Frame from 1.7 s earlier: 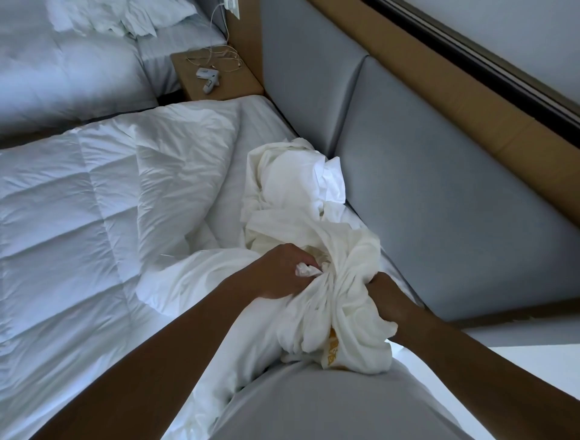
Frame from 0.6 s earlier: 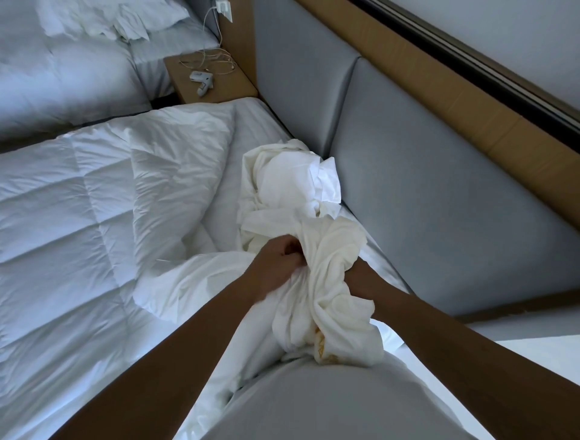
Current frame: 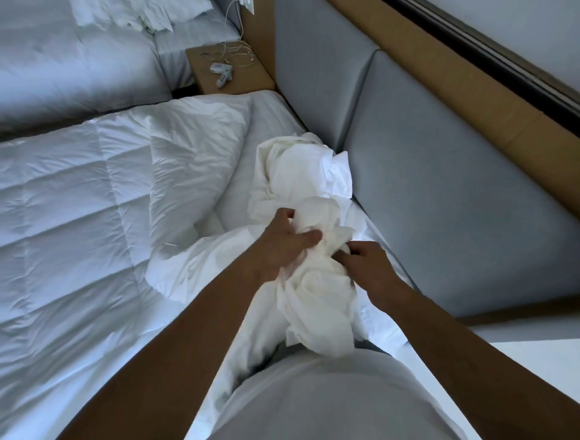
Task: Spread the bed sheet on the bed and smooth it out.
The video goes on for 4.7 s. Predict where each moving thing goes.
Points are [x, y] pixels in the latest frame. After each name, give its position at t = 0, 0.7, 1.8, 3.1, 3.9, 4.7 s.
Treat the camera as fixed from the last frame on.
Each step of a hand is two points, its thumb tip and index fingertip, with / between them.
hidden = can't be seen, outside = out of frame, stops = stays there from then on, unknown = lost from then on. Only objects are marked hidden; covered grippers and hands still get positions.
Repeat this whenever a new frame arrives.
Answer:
white crumpled duvet cover sheet: [308, 245] [291, 267] [323, 292] [320, 290] [284, 295] [258, 330]
left hand: [321, 232]/[301, 218] [237, 324]/[209, 296] [324, 355]/[345, 386] [276, 364]/[287, 356] [218, 427]/[201, 433] outside
right hand: [333, 255]/[346, 268] [364, 248]/[358, 248] [409, 283]/[420, 262] [386, 303]/[381, 306] [302, 349]/[320, 334] [276, 399]/[284, 406]

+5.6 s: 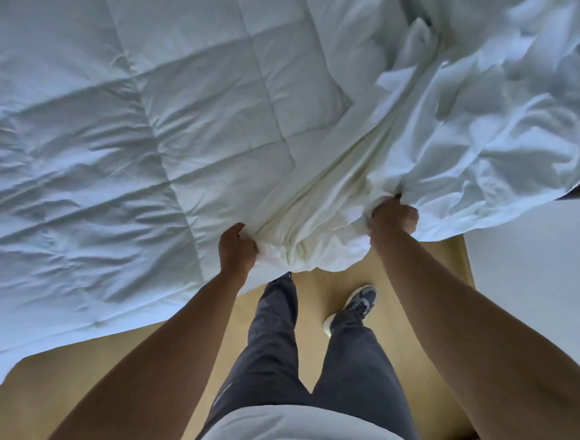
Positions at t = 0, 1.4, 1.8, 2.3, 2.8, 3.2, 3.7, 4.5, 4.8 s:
white crumpled duvet cover sheet: [408, 145] [397, 137] [414, 109] [435, 83] [426, 86] [450, 75] [413, 106] stops
left hand: [245, 249]/[251, 239] [285, 195]/[278, 163] [356, 120]/[330, 89] [346, 75]/[331, 83] [326, 47]/[305, 59] [365, 52]/[353, 46] outside outside outside
right hand: [397, 199]/[393, 206] [391, 205]/[394, 222] [394, 125]/[427, 107] [419, 70]/[421, 25] [470, 79]/[468, 78] [442, 31]/[438, 37] outside [297, 121]/[296, 104] unknown

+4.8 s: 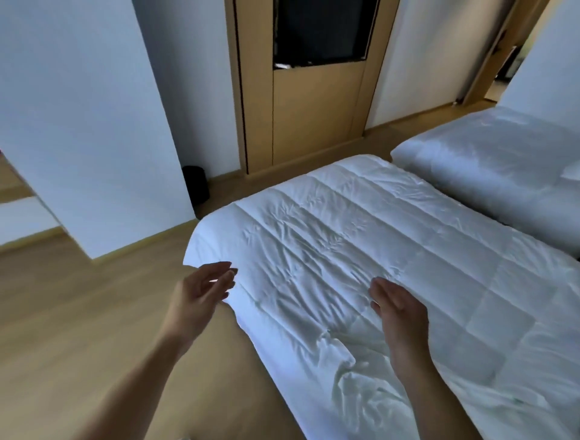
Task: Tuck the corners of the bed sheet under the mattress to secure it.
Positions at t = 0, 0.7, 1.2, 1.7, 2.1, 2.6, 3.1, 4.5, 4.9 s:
left hand: [229, 274]/[231, 266] [61, 173]/[70, 174] [99, 114]/[104, 117] [150, 82]/[150, 82] [191, 68]/[195, 71] [270, 56]/[273, 57] [335, 45]/[339, 47] [509, 66]/[511, 69] [558, 86]/[558, 93]
right hand: [372, 285]/[374, 281] [200, 178]/[201, 175] [194, 115]/[194, 116] [212, 93]/[212, 92] [237, 79]/[237, 78] [301, 64]/[301, 64] [355, 54]/[356, 55] [481, 65]/[484, 71] [516, 83]/[516, 90]

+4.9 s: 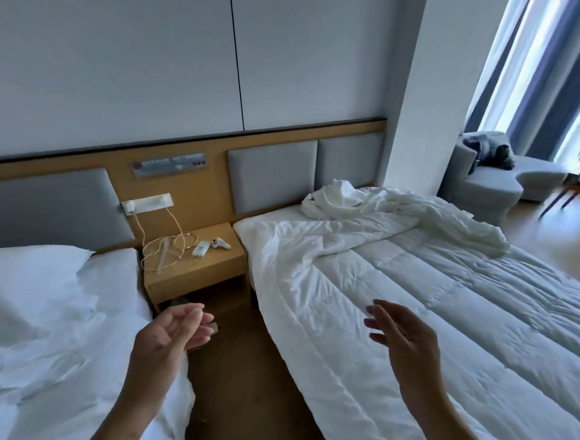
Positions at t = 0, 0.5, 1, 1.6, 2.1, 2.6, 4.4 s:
white crumpled duvet cover sheet: [394, 207] [394, 207] [394, 207] [394, 207] [394, 207] [405, 203] [401, 197]
left hand: [195, 315]/[204, 310] [230, 204]/[234, 208] [283, 184]/[282, 186] [320, 231]/[319, 222] [365, 219]/[369, 217] [403, 190]/[402, 191] [398, 200]/[401, 200]
right hand: [379, 311]/[373, 306] [327, 211]/[325, 207] [320, 194]/[322, 194] [345, 215]/[358, 210] [352, 235]/[365, 232] [364, 236]/[367, 234] [407, 186]/[404, 188]

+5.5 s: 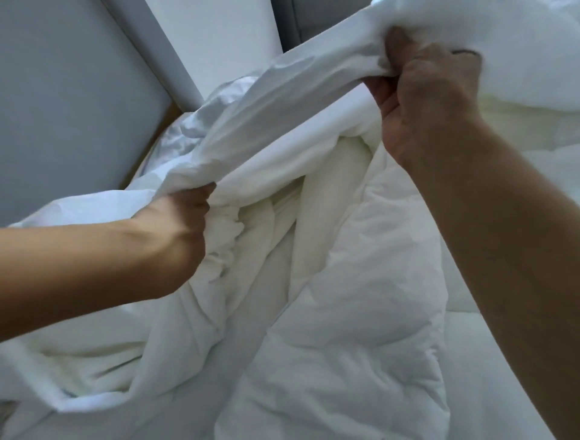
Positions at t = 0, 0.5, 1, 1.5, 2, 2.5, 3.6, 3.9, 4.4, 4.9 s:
white crumpled duvet cover sheet: [245, 154] [204, 210] [160, 230] outside [7, 310] outside outside outside outside [135, 248]
left hand: [186, 251]/[169, 253] [206, 294]/[208, 293] [108, 376]/[86, 320] outside [32, 415]/[35, 407] outside outside outside outside [277, 319]/[227, 255]
right hand: [376, 42]/[401, 31] [369, 92]/[374, 89] [185, 278]/[193, 266] outside/[2, 321] [1, 317]/outside [8, 384]/outside [8, 403]/outside outside/[13, 361] [112, 429]/[158, 392] [248, 181]/[235, 135]

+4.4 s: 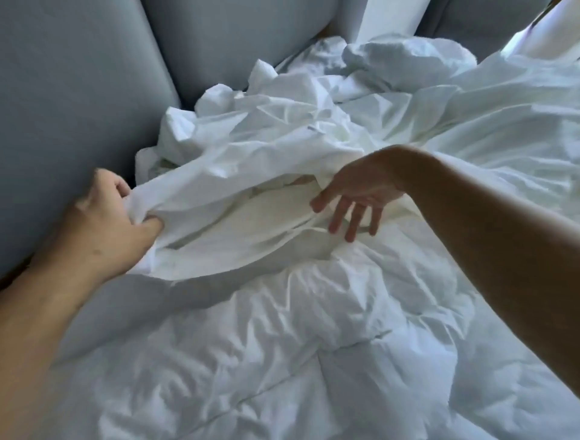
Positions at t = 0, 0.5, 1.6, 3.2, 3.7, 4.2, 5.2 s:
white crumpled duvet cover sheet: [326, 145] [375, 125] [394, 95] [430, 115] [407, 127] [415, 112] [433, 123]
white quilted duvet: [390, 354] [390, 354] [483, 259] hidden [489, 288] [481, 283] [456, 289]
left hand: [154, 218]/[122, 203] [407, 216]/[388, 163] [347, 128]/[328, 88] [423, 169]/[422, 168] [433, 254]/[432, 247] [433, 151]/[422, 152] [443, 162]/[443, 163]
right hand: [314, 214]/[322, 216] [442, 123]/[449, 87] [509, 149]/[523, 152] unknown

